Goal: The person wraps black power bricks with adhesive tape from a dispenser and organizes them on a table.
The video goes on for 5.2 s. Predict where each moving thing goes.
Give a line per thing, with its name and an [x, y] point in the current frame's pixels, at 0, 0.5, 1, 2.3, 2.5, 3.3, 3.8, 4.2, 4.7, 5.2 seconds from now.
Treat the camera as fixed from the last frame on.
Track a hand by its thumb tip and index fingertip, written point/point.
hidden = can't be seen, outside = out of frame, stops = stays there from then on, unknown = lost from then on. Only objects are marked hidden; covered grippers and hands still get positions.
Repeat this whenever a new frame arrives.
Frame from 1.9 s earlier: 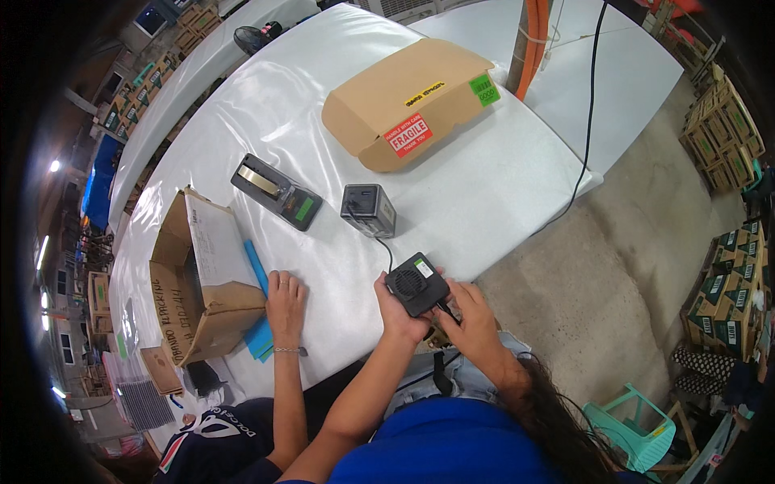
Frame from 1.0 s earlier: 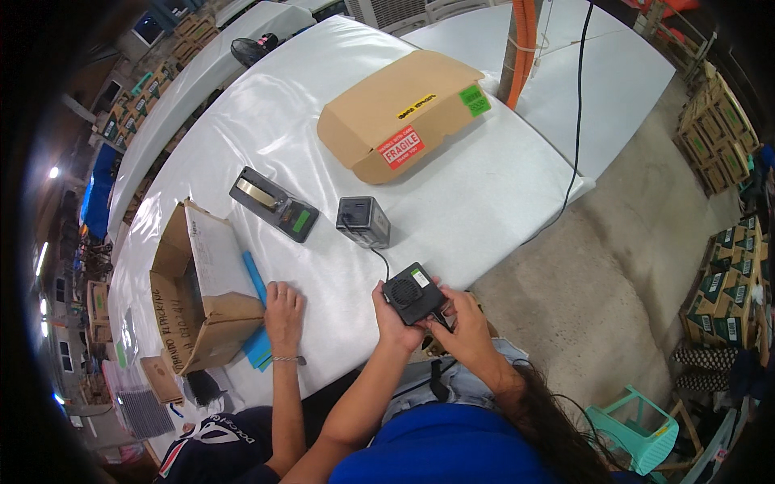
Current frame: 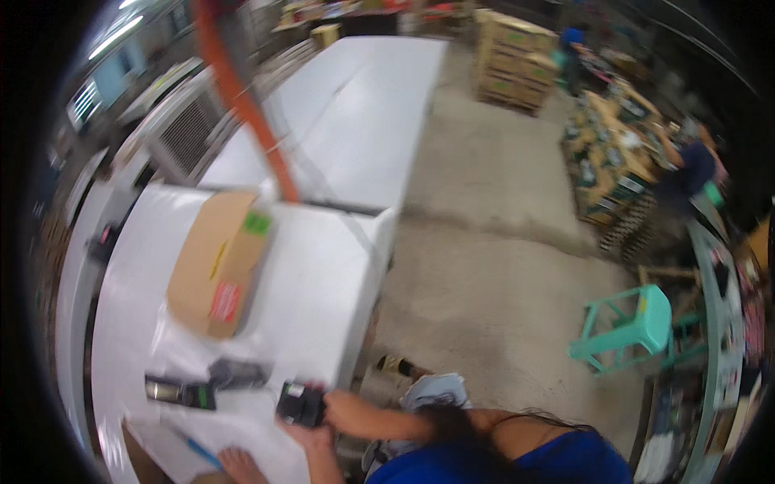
left hand: [277, 406]/[290, 382] [278, 388]/[295, 371] [281, 381]/[299, 364] [275, 399]/[293, 379] [275, 399]/[293, 380] [275, 401]/[292, 383] [275, 403]/[295, 381] [278, 406]/[293, 384] [281, 407]/[301, 381] [281, 406]/[302, 379]
right hand: [327, 415]/[330, 411] [320, 406]/[320, 401] [319, 404]/[320, 401] [324, 410]/[314, 382] [326, 416]/[309, 384] [329, 416]/[315, 389] [331, 412]/[330, 403] [334, 412]/[333, 403] stops

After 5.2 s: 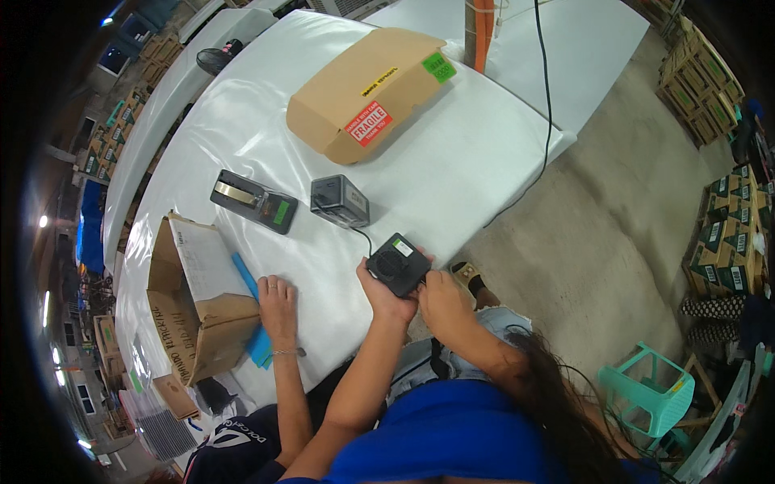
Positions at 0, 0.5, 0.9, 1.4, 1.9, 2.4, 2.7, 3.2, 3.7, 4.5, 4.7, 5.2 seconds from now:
black power brick with round fan grille: [398, 265] [395, 265] [396, 265] [396, 266] [396, 266] [397, 266] [394, 267] [382, 268] [395, 252] [396, 254] [389, 253] [381, 256]
black cable with plug: hidden hidden [436, 286] [443, 283] [430, 293] [426, 289] [423, 288] [413, 289] hidden hidden hidden hidden
left hand: [365, 258]/[405, 241] [362, 259]/[402, 242] [364, 259]/[403, 242] [364, 260]/[403, 242] [364, 259]/[403, 242] [365, 257]/[406, 243] [364, 257]/[402, 244] [353, 256]/[384, 244] [401, 259]/[410, 252] [378, 244]/[398, 244] [371, 244]/[392, 242] [357, 247]/[380, 240]
right hand: [419, 287]/[428, 283] [418, 289]/[426, 286] [437, 293]/[434, 279] [440, 291]/[444, 274] [432, 296]/[426, 298] [427, 292]/[423, 297] [423, 292]/[418, 289] [408, 290]/[403, 285] [408, 283]/[407, 281] [407, 281]/[414, 259] [404, 283]/[410, 261] [405, 282]/[407, 248]

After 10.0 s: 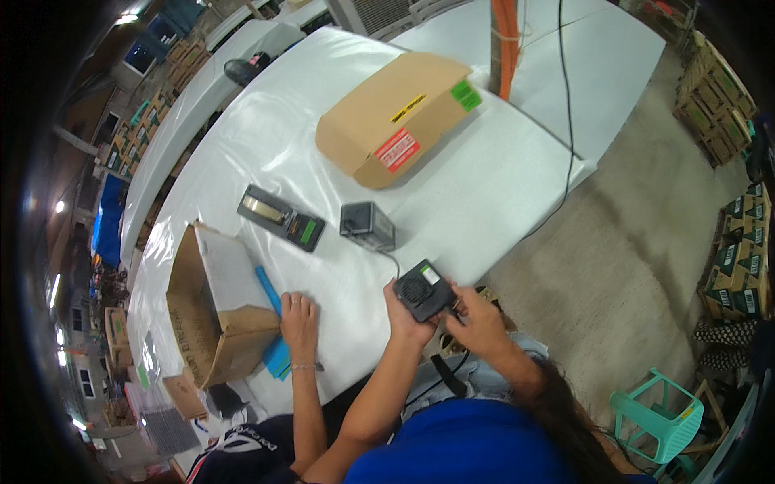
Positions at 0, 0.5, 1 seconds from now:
right hand: [447, 317]/[453, 290] [437, 308]/[441, 285] [434, 310]/[438, 285]

